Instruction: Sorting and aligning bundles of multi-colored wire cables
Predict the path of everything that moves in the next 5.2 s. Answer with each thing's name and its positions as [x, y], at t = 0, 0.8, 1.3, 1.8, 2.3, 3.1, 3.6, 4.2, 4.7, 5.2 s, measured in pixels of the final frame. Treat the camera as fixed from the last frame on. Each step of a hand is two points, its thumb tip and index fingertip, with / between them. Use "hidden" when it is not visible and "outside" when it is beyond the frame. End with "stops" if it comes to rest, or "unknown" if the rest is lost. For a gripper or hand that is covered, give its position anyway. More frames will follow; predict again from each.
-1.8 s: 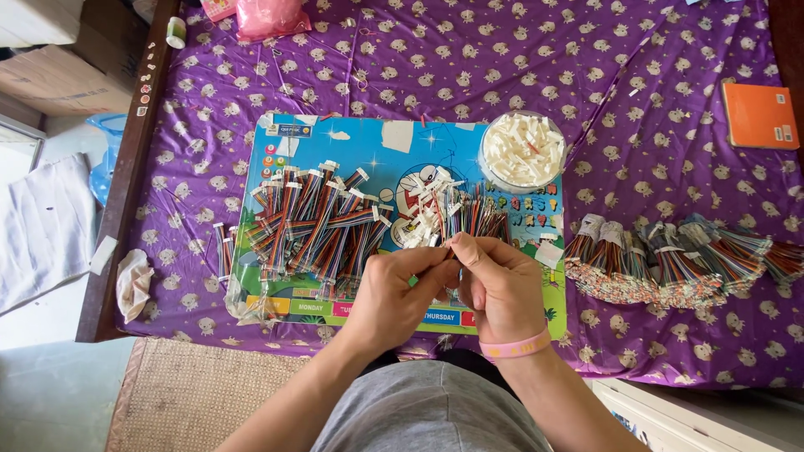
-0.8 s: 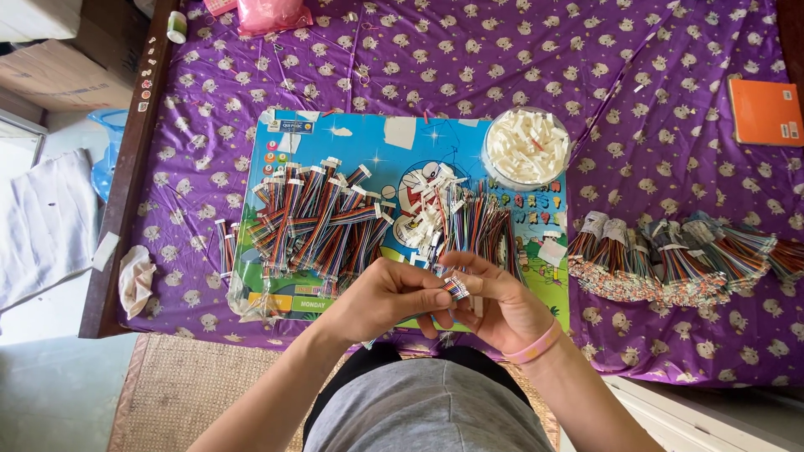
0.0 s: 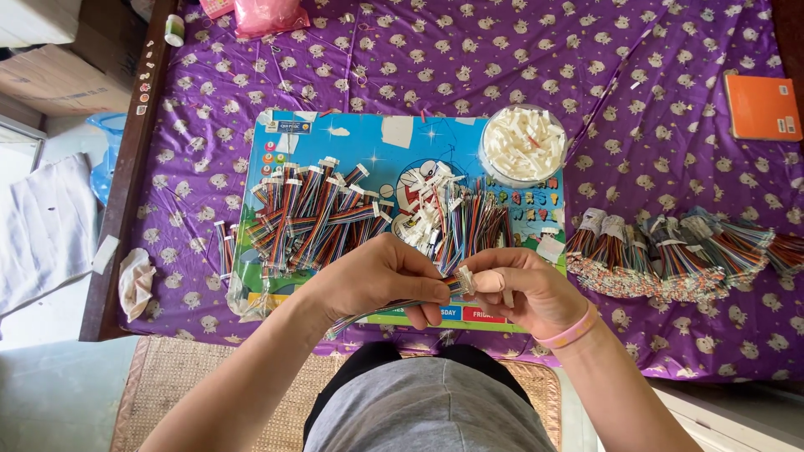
multi-colored ribbon cable: [392, 306] [387, 300] [388, 299] [384, 300] [389, 301] [433, 284] [436, 273] [361, 245] [363, 234] [363, 234]
left hand: [448, 296]/[448, 303] [446, 294]/[447, 300] [441, 294]/[444, 302] [438, 289]/[438, 300] [437, 290]/[440, 307] [430, 292]/[436, 312] [442, 272]/[436, 287] [379, 225]/[381, 220] [432, 247]/[435, 245] [463, 281]/[468, 290]
right hand: [480, 283]/[463, 273] [475, 284]/[460, 273] [471, 289]/[457, 280] [466, 283]/[457, 276] [457, 287]/[452, 282] [448, 285]/[442, 281] [457, 274]/[451, 269] [528, 247]/[531, 253] [515, 280]/[523, 287] [527, 277]/[527, 294]

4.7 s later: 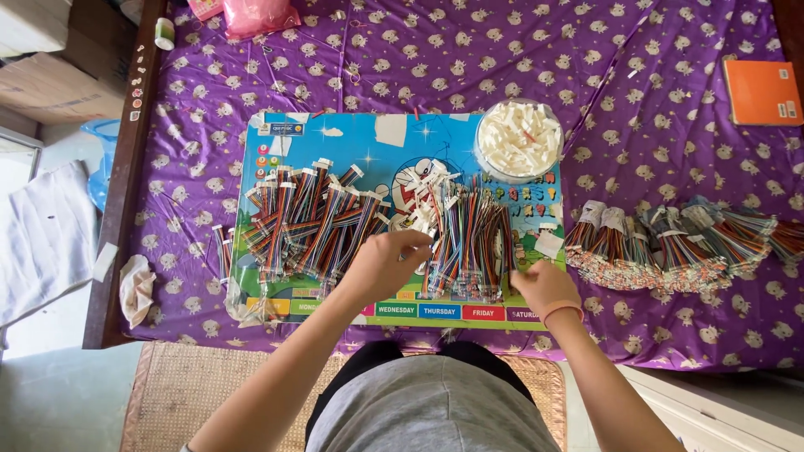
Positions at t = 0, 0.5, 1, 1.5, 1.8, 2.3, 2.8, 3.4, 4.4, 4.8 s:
multi-colored ribbon cable: [509, 245] [526, 250] [478, 210] [447, 238] [433, 256] [422, 321] [427, 325] [419, 320] [393, 331] [382, 321]
left hand: [428, 248]/[431, 245] [459, 282]/[465, 290] [496, 251]/[499, 262] [463, 231]/[473, 243] [411, 199]/[430, 201] [465, 263]/[450, 288] [469, 266]/[449, 296] [468, 264]/[468, 283] [446, 305]/[451, 311] [440, 303]/[447, 307]
right hand: [514, 277]/[522, 283] [525, 274]/[526, 291] [482, 271]/[471, 271] [461, 292]/[464, 300] [458, 315]/[447, 321] [454, 242]/[445, 247] [461, 233]/[449, 252] [453, 232]/[447, 255] [464, 269]/[451, 252] [462, 284]/[450, 273]

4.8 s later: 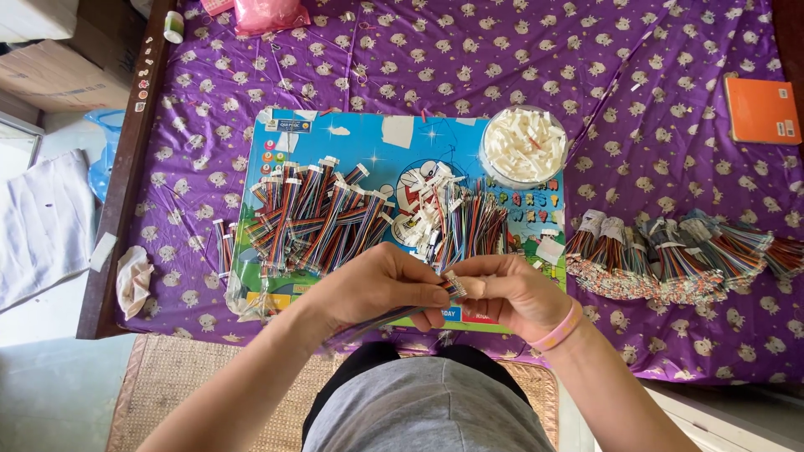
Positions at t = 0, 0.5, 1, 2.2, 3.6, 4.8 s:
multi-colored ribbon cable: [386, 318] [381, 308] [381, 303] [384, 301] [381, 303] [381, 312]
right hand: [466, 285]/[453, 273] [471, 285]/[457, 275] [470, 287]/[456, 276] [469, 290]/[456, 280] [464, 288]/[453, 280] [464, 299]/[455, 293]

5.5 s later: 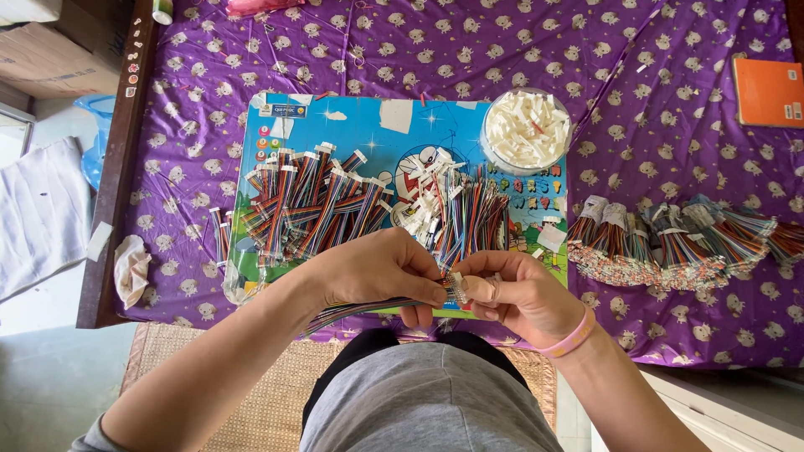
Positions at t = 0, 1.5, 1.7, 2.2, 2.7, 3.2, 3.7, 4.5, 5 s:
multi-colored ribbon cable: [381, 304] [433, 280] [438, 278] [443, 277] [442, 273] [436, 271] [440, 272] [415, 298] [405, 296]
left hand: [445, 299]/[450, 304] [430, 276]/[423, 298] [435, 274]/[426, 298] [445, 274]/[444, 303] [432, 268]/[423, 285] [430, 272]/[423, 289] [437, 272]/[437, 290] [437, 273]/[450, 275] [436, 266]/[450, 273]
right hand: [465, 285]/[455, 279] [451, 276]/[450, 270] [452, 274]/[453, 269] [460, 271]/[457, 265] [455, 272]/[456, 266] [454, 270]/[452, 264] [457, 269]/[453, 264] [472, 267]/[463, 259] [467, 269]/[463, 263]

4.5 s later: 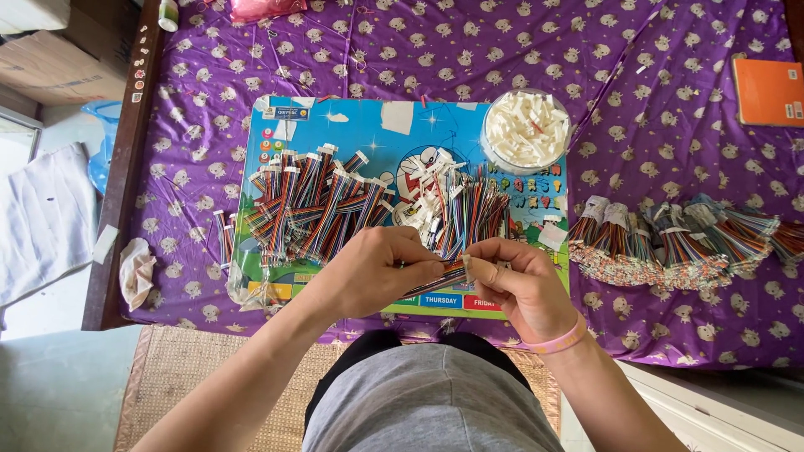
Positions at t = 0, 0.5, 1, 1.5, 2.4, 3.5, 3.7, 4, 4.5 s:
multi-colored ribbon cable: [415, 290] [405, 288] [357, 231] [356, 213] stops
multi-colored ribbon cable: hidden hidden hidden [462, 231] [456, 195] [436, 219] [432, 232] [442, 282] [438, 293]
left hand: [437, 268]/[450, 270] [436, 261]/[450, 268] [408, 237]/[421, 239] [450, 272]/[450, 277] [471, 245]/[460, 264] [458, 228]/[466, 241] [406, 159]/[422, 161] [484, 214]/[480, 236] [485, 241]/[473, 268]
right hand: [471, 263]/[463, 256] [467, 265]/[463, 259] [483, 232]/[474, 240] [467, 258]/[481, 258] [455, 264]/[460, 269] [461, 278]/[463, 280] [461, 284]/[471, 302] [482, 229]/[464, 224] [462, 220]/[456, 222]

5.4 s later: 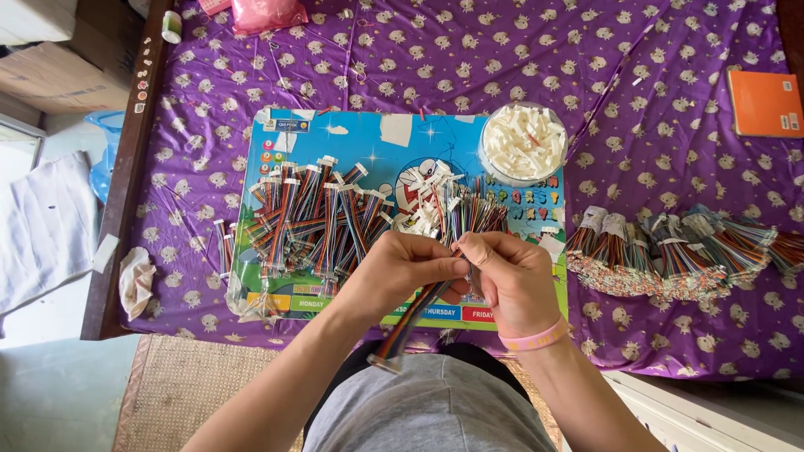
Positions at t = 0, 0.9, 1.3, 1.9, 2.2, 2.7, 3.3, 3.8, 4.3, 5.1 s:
multi-colored ribbon cable: [412, 314] [403, 315] [420, 315] [388, 315] [389, 315] [382, 311] [380, 316] [379, 319] [380, 324] [388, 319]
left hand: [468, 267]/[469, 277] [450, 287]/[454, 299] [457, 309]/[463, 317] [444, 309]/[448, 309] [447, 307]/[449, 311] [443, 302]/[446, 309] [443, 319]/[444, 322] [443, 322]/[443, 327] [446, 326]/[447, 331] [449, 308]/[452, 315]
right hand: [470, 234]/[459, 246] [454, 277]/[443, 244] [465, 291]/[451, 275] [475, 295]/[457, 284] [475, 298]/[457, 283] [474, 295]/[456, 279] [469, 306]/[456, 288] [467, 308]/[451, 290] [473, 313]/[458, 293] [482, 291]/[466, 273]

